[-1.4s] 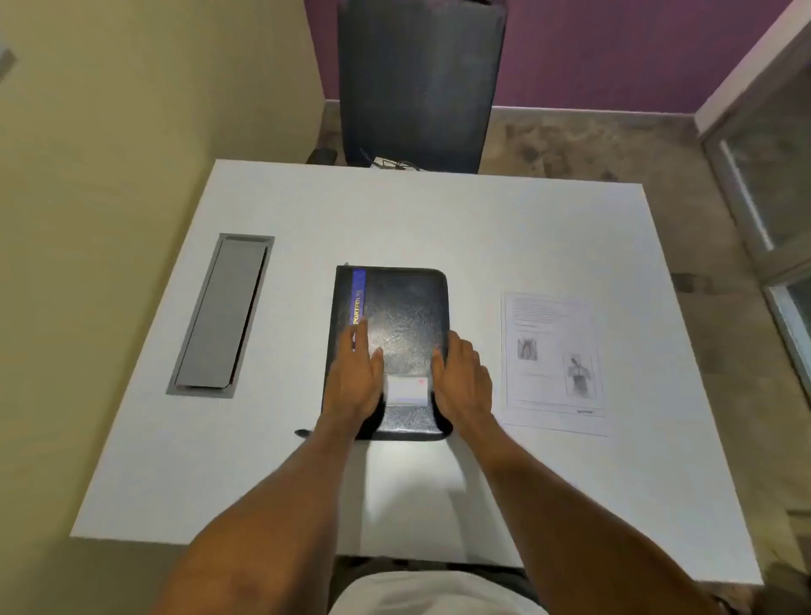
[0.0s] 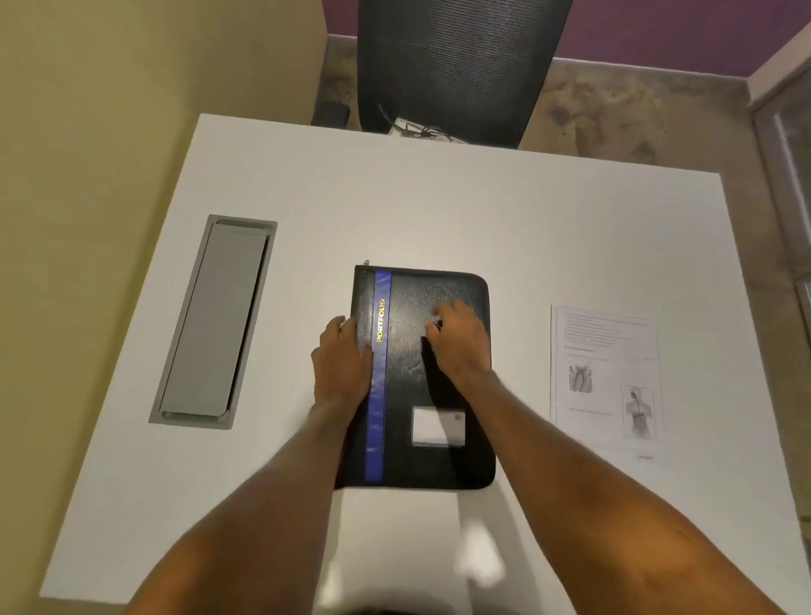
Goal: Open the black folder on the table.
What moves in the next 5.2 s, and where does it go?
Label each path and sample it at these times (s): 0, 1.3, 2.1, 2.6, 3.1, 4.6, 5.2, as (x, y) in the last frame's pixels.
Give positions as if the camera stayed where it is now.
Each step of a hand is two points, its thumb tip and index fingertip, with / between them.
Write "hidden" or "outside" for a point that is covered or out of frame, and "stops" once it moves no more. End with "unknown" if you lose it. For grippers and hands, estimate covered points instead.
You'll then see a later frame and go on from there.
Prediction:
left hand: (368, 340)/(358, 324) (371, 276)/(360, 263) (379, 267)/(384, 267) (371, 267)/(375, 267) (369, 267)/(373, 267) (408, 389)/(382, 337) (412, 389)/(383, 339)
right hand: (431, 321)/(436, 313) (382, 258)/(385, 264) (397, 262)/(396, 265) (409, 254)/(416, 263) (484, 268)/(480, 272) (504, 422)/(498, 419) (504, 488)/(496, 484)

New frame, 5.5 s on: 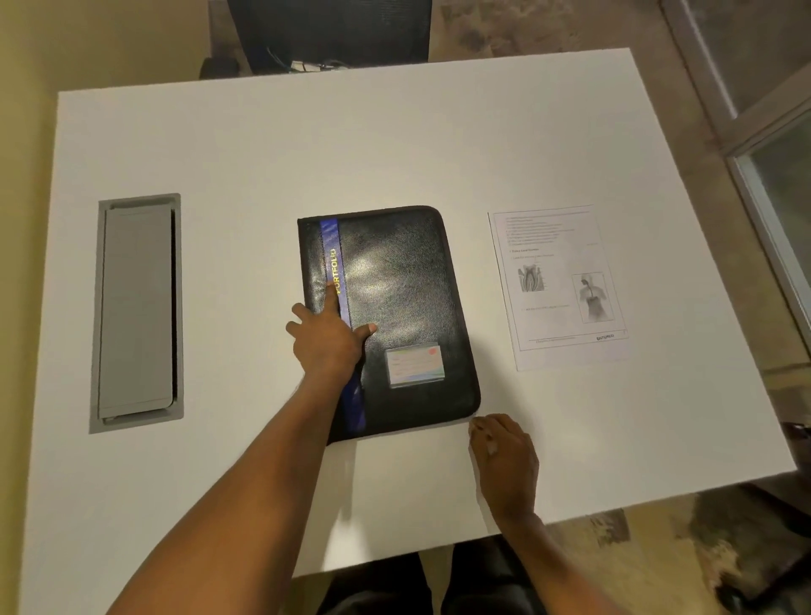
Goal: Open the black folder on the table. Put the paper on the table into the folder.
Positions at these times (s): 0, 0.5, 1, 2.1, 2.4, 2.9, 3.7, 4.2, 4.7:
black zippered portfolio folder: (387, 320) (392, 321) (392, 322) (415, 302) (377, 301) (327, 323) (334, 330) stops
left hand: (374, 323)/(328, 285) (380, 323)/(330, 286) (375, 323)/(332, 287) (339, 302)/(343, 307) (247, 226)/(280, 242) (170, 316)/(172, 309) (209, 363)/(191, 338) (363, 313)/(338, 290) (533, 305)/(523, 295)
right hand: (482, 431)/(475, 426) (403, 442)/(406, 431) (344, 459)/(349, 449) (482, 297)/(488, 295) (336, 337)/(330, 297) (340, 350)/(345, 322) (454, 361)/(477, 319) (515, 327)/(541, 292) (608, 293)/(627, 270)

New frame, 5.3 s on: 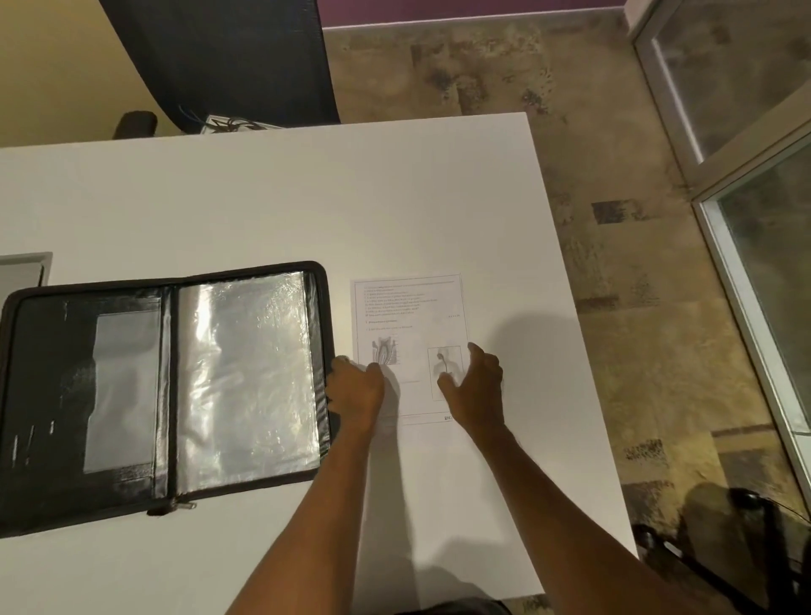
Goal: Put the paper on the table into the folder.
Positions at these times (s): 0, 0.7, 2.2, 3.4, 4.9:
printed white paper sheets: (412, 359) (410, 363) (427, 326) (308, 315) (269, 185)
left hand: (372, 368)/(348, 364) (364, 368)/(361, 369) (388, 348)/(377, 325) (272, 329)/(276, 313) (193, 291)/(196, 288)
right hand: (446, 376)/(473, 352) (447, 373)/(474, 353) (446, 348)/(460, 336) (335, 316)/(334, 307) (279, 193)/(290, 191)

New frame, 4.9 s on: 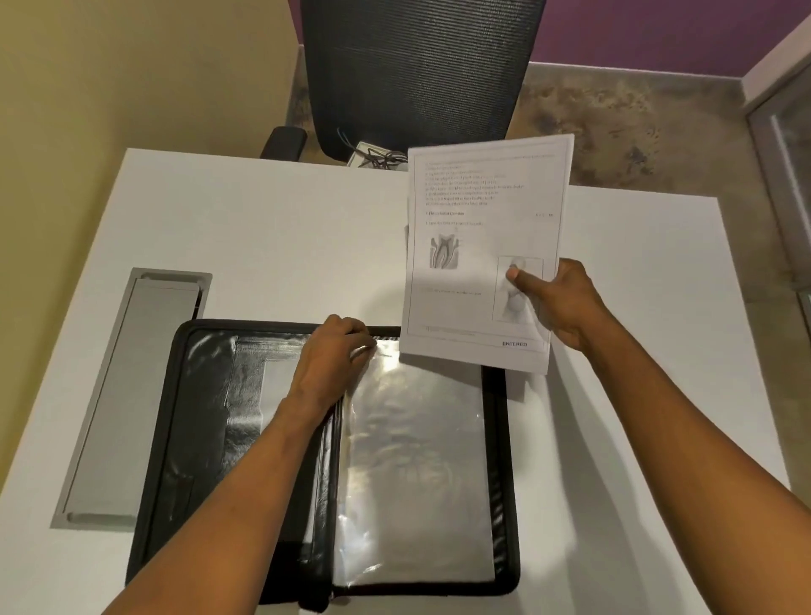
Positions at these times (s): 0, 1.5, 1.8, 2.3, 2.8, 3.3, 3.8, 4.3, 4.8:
printed white paper sheets: (483, 254) (430, 217) (415, 224) (403, 244) (397, 255) (396, 260) (400, 263) (396, 269) (405, 284)
left hand: (369, 348)/(371, 346) (429, 380)/(434, 384) (432, 378)/(436, 379) (434, 356)/(437, 369) (448, 370)/(448, 370) (466, 381)/(466, 374) (467, 396)/(468, 377) (464, 379)/(468, 354) (469, 342)/(470, 346)
right hand: (509, 270)/(511, 266) (463, 226)/(463, 216) (448, 229)/(448, 225) (436, 245)/(436, 240) (424, 264)/(420, 258) (422, 268)/(418, 260) (423, 268)/(422, 261) (422, 273)/(421, 266) (427, 280)/(429, 283)

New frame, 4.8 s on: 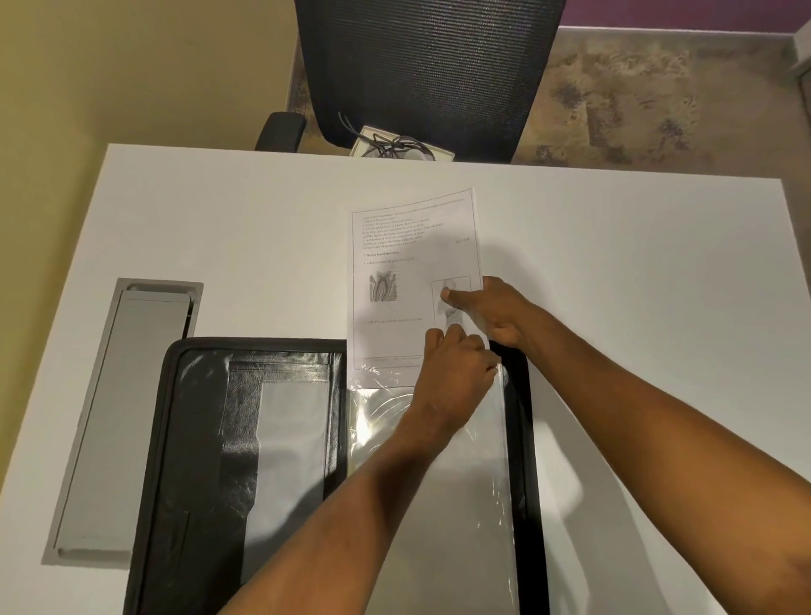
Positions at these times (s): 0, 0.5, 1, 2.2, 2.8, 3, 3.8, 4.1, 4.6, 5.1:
printed white paper sheets: (416, 292) (416, 294) (418, 297) (422, 353) (423, 374) (424, 377) (426, 462) (425, 494) (438, 502) (438, 502)
left hand: (490, 359)/(490, 363) (484, 370)/(489, 364) (484, 374)/(487, 369) (499, 353)/(497, 363) (481, 355)/(485, 354) (421, 356)/(421, 347) (413, 360)/(423, 362) (416, 370)/(423, 372) (403, 370)/(406, 374) (413, 370)/(413, 364)
right hand: (441, 287)/(443, 290) (439, 287)/(445, 294) (438, 292)/(457, 305) (486, 331)/(499, 337) (460, 294)/(470, 288) (431, 279)/(431, 275) (431, 345)/(432, 356) (431, 382)/(434, 373) (472, 369)/(458, 370) (481, 374)/(480, 363)

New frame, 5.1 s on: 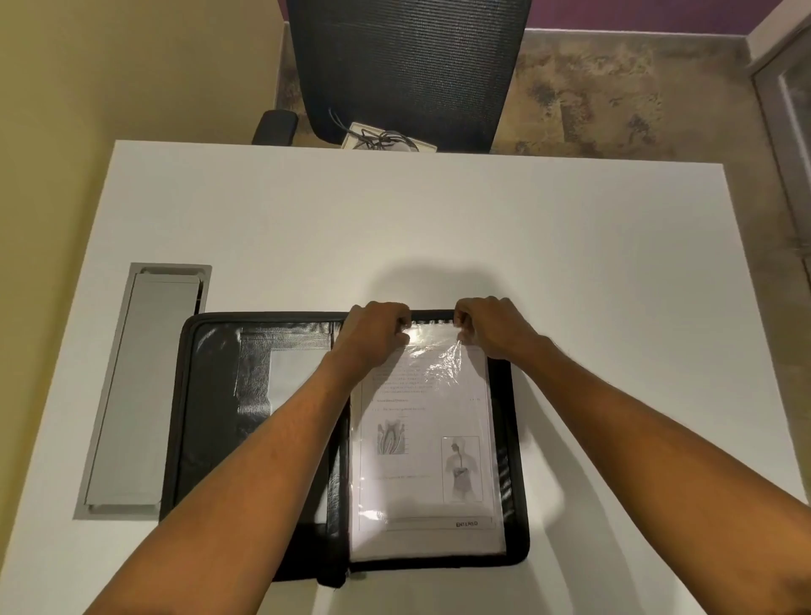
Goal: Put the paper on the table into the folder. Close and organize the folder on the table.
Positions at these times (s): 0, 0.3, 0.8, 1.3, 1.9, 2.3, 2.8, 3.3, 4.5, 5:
black zippered portfolio folder: (342, 439) (342, 439) (342, 439) (342, 439) (347, 445) (389, 444) (436, 483) (507, 440) (500, 430) (500, 431)
left hand: (405, 334)/(405, 330) (400, 348)/(400, 336) (428, 466)/(431, 426) (195, 467)/(154, 452) (177, 471)/(173, 465) (212, 466)/(212, 473) (298, 469)/(335, 486) (514, 516)/(510, 482) (429, 592)/(431, 588) (429, 594)/(433, 607)
right hand: (465, 337)/(464, 327) (491, 338)/(485, 331) (469, 511)/(472, 466) (487, 530)/(502, 485) (506, 533)/(512, 519) (533, 543)/(545, 511) (456, 530)/(462, 497) (589, 504)/(594, 471) (444, 611)/(445, 584) (443, 587)/(444, 592)

